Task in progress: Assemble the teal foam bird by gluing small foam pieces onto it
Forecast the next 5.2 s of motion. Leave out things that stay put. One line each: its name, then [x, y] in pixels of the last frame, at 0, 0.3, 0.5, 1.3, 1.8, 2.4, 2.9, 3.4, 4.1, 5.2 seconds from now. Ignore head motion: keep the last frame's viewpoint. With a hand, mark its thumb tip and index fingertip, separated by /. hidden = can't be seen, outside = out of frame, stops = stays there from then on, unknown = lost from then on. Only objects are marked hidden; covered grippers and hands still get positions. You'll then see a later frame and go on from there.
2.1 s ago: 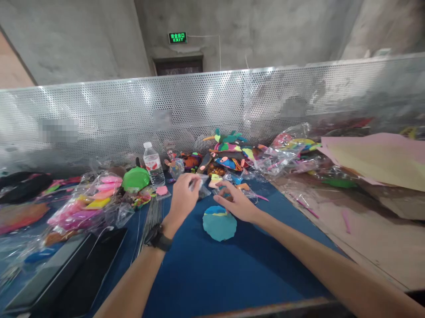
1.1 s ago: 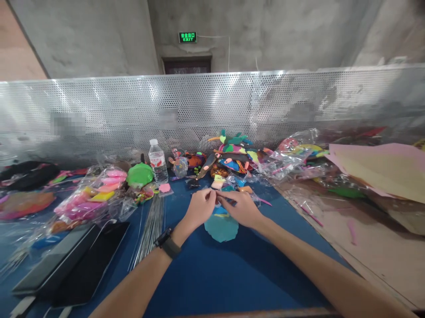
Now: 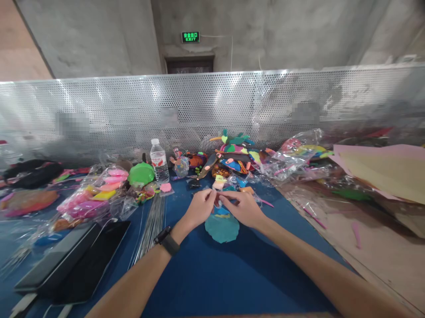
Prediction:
left hand: [217, 190]/[218, 205] [216, 192]/[217, 205] [215, 196]/[216, 207] [224, 198]/[221, 211] [220, 200]/[213, 209] [220, 199]/[212, 205] [219, 207]/[209, 209] [219, 203]/[222, 191] [217, 204]/[215, 202] [217, 205]/[215, 205]
right hand: [223, 197]/[214, 195] [223, 198]/[214, 196] [222, 199]/[215, 197] [224, 203]/[227, 208] [226, 203]/[232, 211] [226, 199]/[234, 206] [228, 207]/[234, 213] [225, 197]/[222, 202] [222, 199]/[220, 202] [217, 205]/[219, 211]

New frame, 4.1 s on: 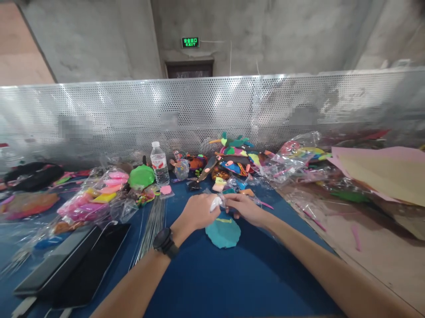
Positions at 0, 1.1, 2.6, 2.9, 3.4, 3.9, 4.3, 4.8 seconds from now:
small clear bag with white contents: [216, 202] [216, 209] [216, 193] [213, 193] [223, 198] [213, 194] [215, 200] [215, 203]
left hand: [217, 206]/[215, 205] [217, 208]/[215, 207] [215, 196]/[213, 191] [202, 191]/[203, 185] [221, 205]/[219, 201] [212, 202]/[217, 194] [216, 205]/[221, 196] [212, 197]/[215, 191]
right hand: [222, 202]/[220, 205] [217, 208]/[219, 213] [226, 190]/[226, 194] [228, 192]/[226, 195] [234, 188]/[236, 190] [229, 189]/[222, 188] [223, 200]/[217, 197] [221, 204]/[216, 207]

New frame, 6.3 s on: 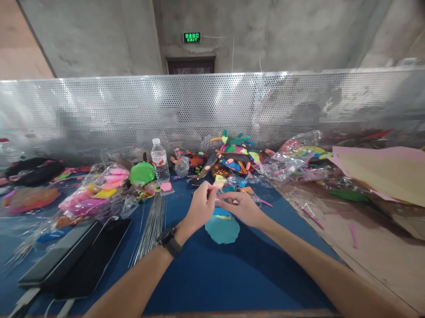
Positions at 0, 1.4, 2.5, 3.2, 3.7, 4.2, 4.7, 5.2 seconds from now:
small clear bag with white contents: [217, 198] [219, 204] [218, 201] [222, 199] [218, 200] [218, 206] [217, 199] [219, 198]
left hand: [218, 189]/[215, 196] [219, 192]/[218, 206] [220, 192]/[219, 200] [217, 186]/[219, 192] [215, 186]/[218, 191] [218, 191]/[218, 203] [214, 186]/[208, 198] [217, 190]/[216, 197]
right hand: [218, 203]/[216, 203] [218, 205]/[222, 209] [223, 195]/[224, 201] [230, 187]/[230, 193] [227, 192]/[229, 200] [219, 209]/[224, 219] [226, 193]/[229, 201] [224, 194]/[223, 195]

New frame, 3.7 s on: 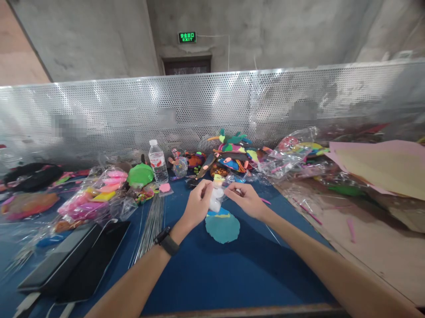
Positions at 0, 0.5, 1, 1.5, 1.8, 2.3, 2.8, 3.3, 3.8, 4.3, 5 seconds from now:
small clear bag with white contents: [216, 199] [216, 206] [214, 198] [217, 198] [219, 201] [219, 205] [219, 207] [219, 205] [220, 207] [222, 199] [220, 199]
left hand: [212, 185]/[216, 191] [216, 190]/[216, 202] [212, 185]/[206, 197] [215, 189]/[214, 196] [216, 190]/[219, 195] [220, 193]/[222, 198] [219, 194]/[221, 197] [219, 194]/[220, 197] [221, 196]/[223, 198] [217, 190]/[218, 196] [217, 190]/[217, 196]
right hand: [225, 191]/[228, 199] [217, 208]/[222, 218] [224, 192]/[227, 199] [222, 193]/[221, 194] [222, 194]/[224, 201] [223, 193]/[226, 201] [222, 195]/[225, 202] [223, 194]/[225, 199] [224, 194]/[226, 201] [226, 189]/[228, 196] [225, 190]/[227, 196]

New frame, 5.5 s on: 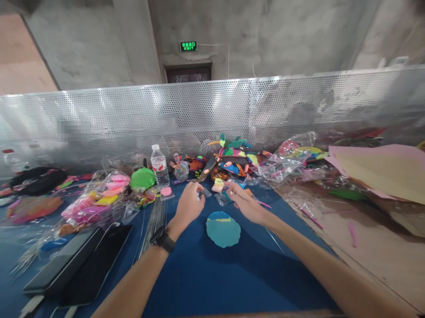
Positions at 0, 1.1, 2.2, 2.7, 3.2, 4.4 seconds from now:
small clear bag with white contents: [203, 192] [182, 200] stops
left hand: [202, 195]/[205, 193] [220, 196]/[225, 202] [201, 200]/[208, 200] [203, 201]/[206, 203] [204, 208]/[206, 208] [205, 208]/[207, 208]
right hand: [229, 194]/[222, 186] [223, 198]/[218, 198] [226, 196]/[224, 203] [224, 199]/[226, 207] [224, 198]/[226, 208] [221, 207]/[227, 215]

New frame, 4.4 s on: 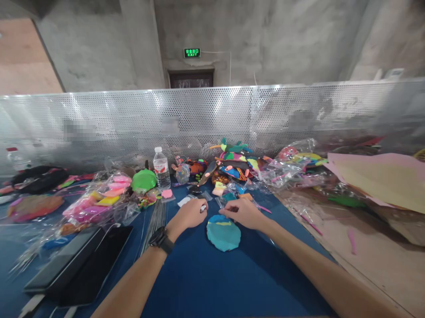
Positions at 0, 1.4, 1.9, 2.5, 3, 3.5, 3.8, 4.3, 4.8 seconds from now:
left hand: [205, 211]/[207, 211] [210, 204]/[209, 207] [207, 207]/[209, 209] [205, 208]/[210, 209] [206, 208]/[211, 211] [212, 210]/[215, 215] [220, 217]/[216, 214] [224, 234]/[218, 212] [224, 224]/[219, 217]
right hand: [221, 211]/[228, 219] [222, 208]/[228, 219] [222, 208]/[220, 207] [222, 208]/[220, 209] [222, 210]/[222, 212] stops

